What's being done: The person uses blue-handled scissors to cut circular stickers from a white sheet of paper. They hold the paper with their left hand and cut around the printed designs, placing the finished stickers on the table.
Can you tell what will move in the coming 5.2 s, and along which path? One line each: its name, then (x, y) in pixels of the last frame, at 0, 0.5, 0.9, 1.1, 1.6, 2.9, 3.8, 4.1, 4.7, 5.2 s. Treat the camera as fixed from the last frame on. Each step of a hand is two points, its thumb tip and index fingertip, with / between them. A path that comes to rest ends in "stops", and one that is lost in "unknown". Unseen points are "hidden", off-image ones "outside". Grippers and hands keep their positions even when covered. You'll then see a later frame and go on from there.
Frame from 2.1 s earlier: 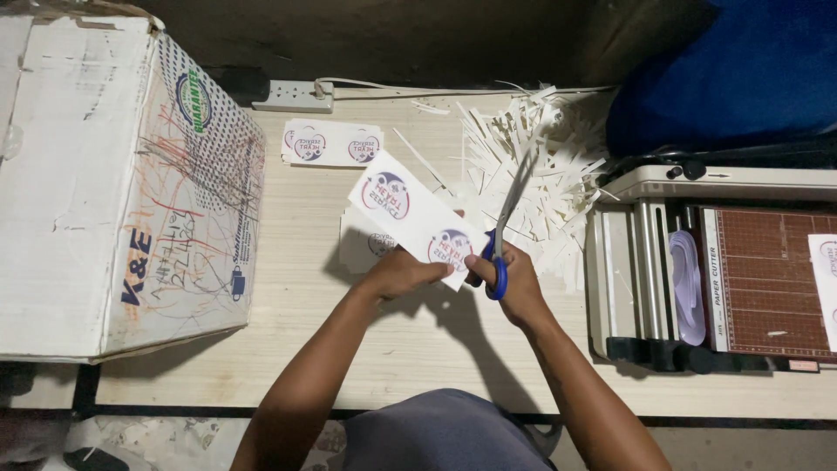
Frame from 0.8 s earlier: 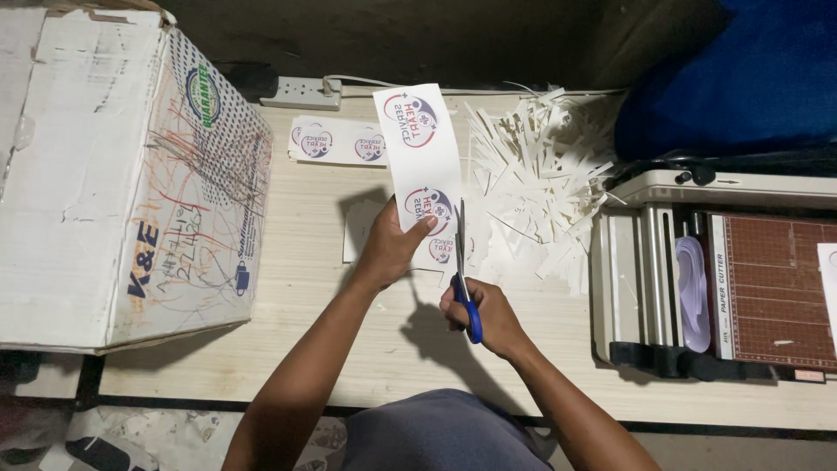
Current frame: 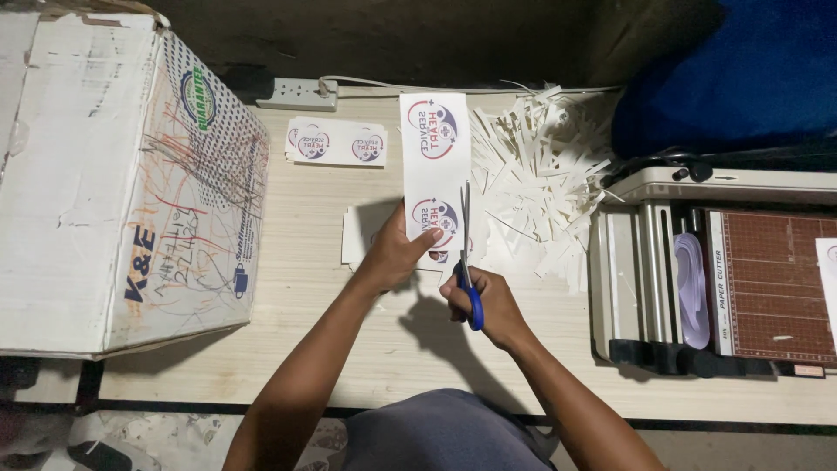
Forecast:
blue-handled scissors: (466, 259) (470, 255) (477, 242) (478, 241) (487, 235) (588, 194) (551, 222) (542, 201) (479, 259) (454, 279)
white sticker sheet with two logos: (435, 170) (440, 174) (452, 192) (453, 194) (463, 203) (479, 236) (459, 224) (456, 255) (405, 174) (404, 157)
left hand: (442, 231)/(434, 200) (445, 234)/(439, 206) (449, 250)/(446, 230) (451, 250)/(448, 233) (457, 258)/(459, 241) (436, 259)/(431, 234) (397, 228)/(400, 227) (412, 239)/(427, 246) (417, 210)/(414, 196) (419, 197)/(416, 185)
right hand: (443, 288)/(448, 295) (444, 284)/(452, 293) (450, 269)/(453, 277) (451, 266)/(453, 275) (458, 259)/(457, 267) (541, 224)/(546, 216) (515, 240)/(521, 238) (515, 231)/(520, 230) (458, 289)/(460, 284) (434, 312)/(440, 313)

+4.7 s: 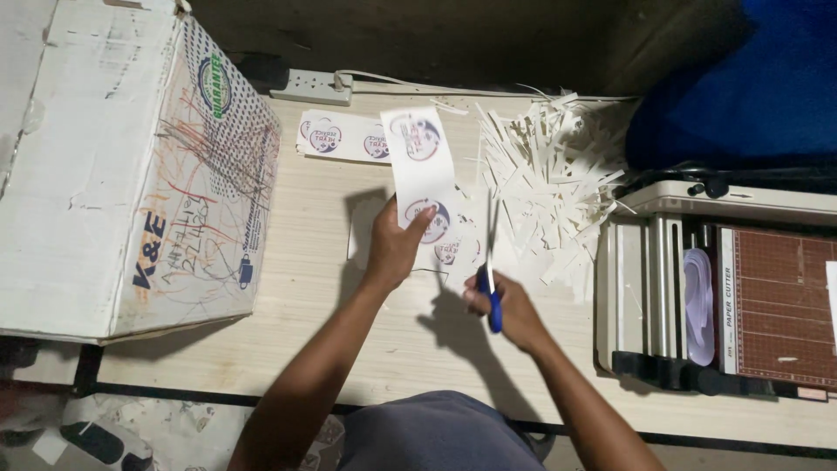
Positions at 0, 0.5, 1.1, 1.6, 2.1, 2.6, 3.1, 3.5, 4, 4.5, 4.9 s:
blue-handled scissors: (490, 264) (465, 283) (467, 276) (468, 274) (472, 269) (476, 264) (484, 253) (488, 250) (491, 245) (499, 236) (510, 234)
white sticker sheet with two logos: (422, 175) (423, 157) (430, 156) (434, 154) (441, 159) (450, 168) (461, 185) (462, 188) (464, 195) (470, 202) (481, 213)
left hand: (432, 211)/(429, 197) (437, 199)/(433, 187) (443, 200)/(438, 185) (447, 200)/(442, 185) (451, 208)/(447, 191) (456, 213)/(455, 198) (462, 225)/(463, 210) (466, 229)/(467, 216) (469, 236)/(471, 223) (472, 241)/(473, 231) (477, 249)/(477, 234)
right hand: (468, 293)/(470, 288) (444, 315)/(449, 316) (444, 307)/(450, 310) (445, 304)/(453, 314) (448, 299)/(457, 307) (450, 292)/(459, 302) (456, 280)/(464, 289) (459, 275)/(466, 287) (461, 271)/(468, 281) (465, 265)/(471, 273) (477, 257)/(474, 256)

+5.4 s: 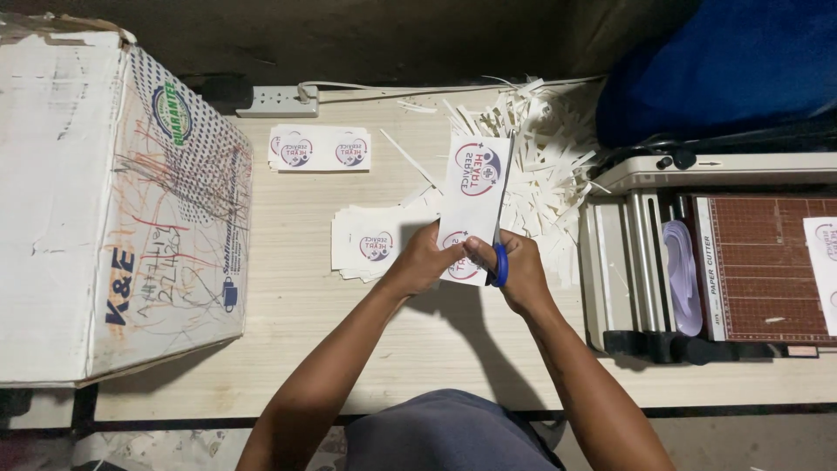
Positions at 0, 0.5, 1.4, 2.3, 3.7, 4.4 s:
blue-handled scissors: (501, 218) (570, 175) (529, 204) (505, 235) (475, 265) (473, 267)
white sticker sheet with two logos: (472, 209) (482, 235) (414, 214) (316, 137) (307, 143) (307, 143)
left hand: (468, 246)/(470, 232) (474, 269)/(472, 239) (381, 222)/(381, 217) (281, 156)/(260, 147) (386, 252)/(340, 227) (384, 251)/(347, 230)
right hand: (471, 240)/(468, 241) (525, 198)/(530, 200) (497, 226)/(501, 224) (484, 254)/(484, 257) (456, 289)/(457, 295) (453, 290)/(456, 295)

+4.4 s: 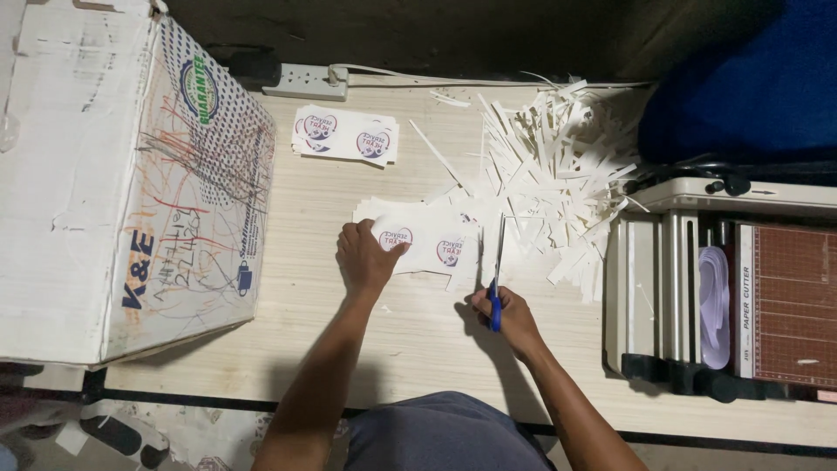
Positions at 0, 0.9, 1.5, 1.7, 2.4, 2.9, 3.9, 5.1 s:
blue-handled scissors: (497, 275) (520, 256) (548, 232) (540, 232) (514, 233) (467, 270) (471, 258) (521, 247)
white sticker sheet with two logos: (422, 241) (453, 223) (437, 223) (424, 228) (415, 229) (368, 199) (383, 199) (450, 201)
left hand: (406, 248)/(369, 223) (408, 245)/(425, 230) (368, 232)/(378, 213) (427, 267)/(425, 238) (460, 254)/(461, 249) (431, 207)/(433, 194) (448, 208)/(451, 198) (503, 229)/(502, 215)
right hand: (474, 297)/(477, 301) (490, 274)/(487, 274) (512, 249)/(516, 245) (502, 249)/(505, 246) (481, 258)/(486, 253) (443, 305)/(449, 294) (447, 288)/(454, 298) (489, 271)/(494, 285)

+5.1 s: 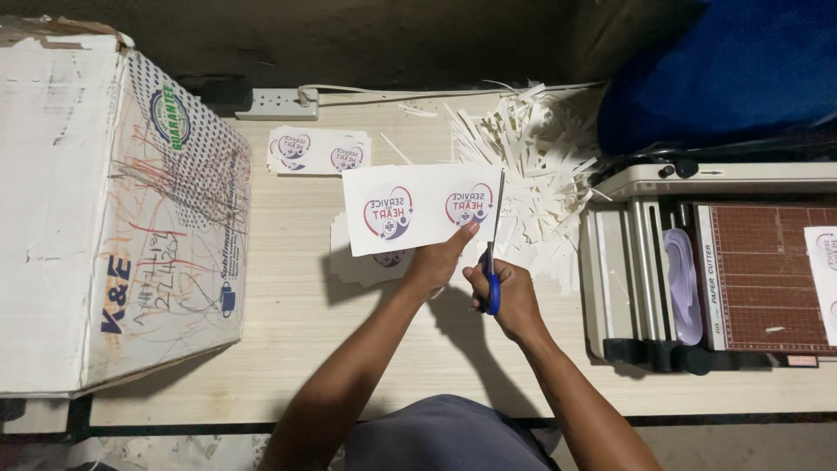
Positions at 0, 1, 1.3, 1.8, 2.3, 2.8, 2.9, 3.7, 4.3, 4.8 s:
blue-handled scissors: (494, 243) (524, 232) (520, 227) (541, 213) (473, 255) (452, 263) (452, 262) (466, 249) (483, 244) (531, 231)
white sticker sheet with two logos: (424, 207) (442, 219) (446, 226) (445, 223) (380, 204) (372, 202) (373, 203) (396, 209) (417, 210) (451, 204)
left hand: (474, 227)/(473, 215) (456, 276)/(456, 263) (432, 231)/(439, 216) (406, 230)/(441, 234) (431, 220)/(429, 216) (431, 209)/(433, 207) (434, 209)/(435, 207) (450, 219)/(447, 215) (468, 225)/(465, 226) (451, 260)/(460, 250)
right hand: (466, 269)/(473, 282) (492, 254)/(495, 252) (488, 252)/(492, 246) (500, 235)/(508, 237) (452, 283)/(454, 278) (430, 295)/(436, 299) (431, 294)/(436, 299) (442, 277)/(450, 286) (457, 271)/(463, 283) (497, 248)/(494, 252)

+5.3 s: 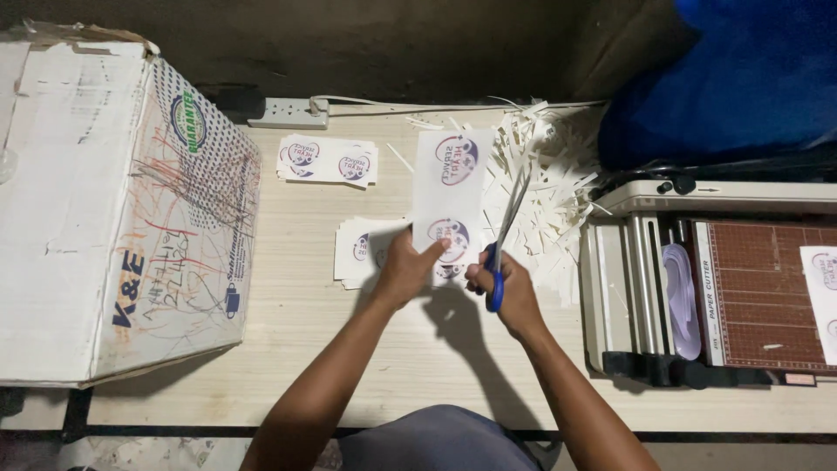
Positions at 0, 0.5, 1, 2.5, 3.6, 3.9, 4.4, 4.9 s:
blue-handled scissors: (502, 243) (457, 278) (459, 276) (461, 272) (470, 254) (469, 254) (478, 239) (482, 236)
white sticker sheet with two logos: (450, 205) (417, 166) (418, 165) (423, 167) (439, 182) (433, 180) (447, 201) (450, 204)
left hand: (450, 245)/(447, 242) (426, 217)/(423, 205) (428, 217)/(424, 203) (431, 220)/(428, 205) (442, 234)/(441, 220) (438, 232)/(439, 222) (446, 246)/(449, 235) (446, 247)/(448, 237)
right hand: (472, 265)/(478, 266) (438, 312)/(444, 314) (439, 308)/(443, 312) (439, 301)/(448, 312) (444, 282)/(454, 294) (444, 284)/(453, 292) (450, 265)/(452, 273) (449, 264)/(451, 271)

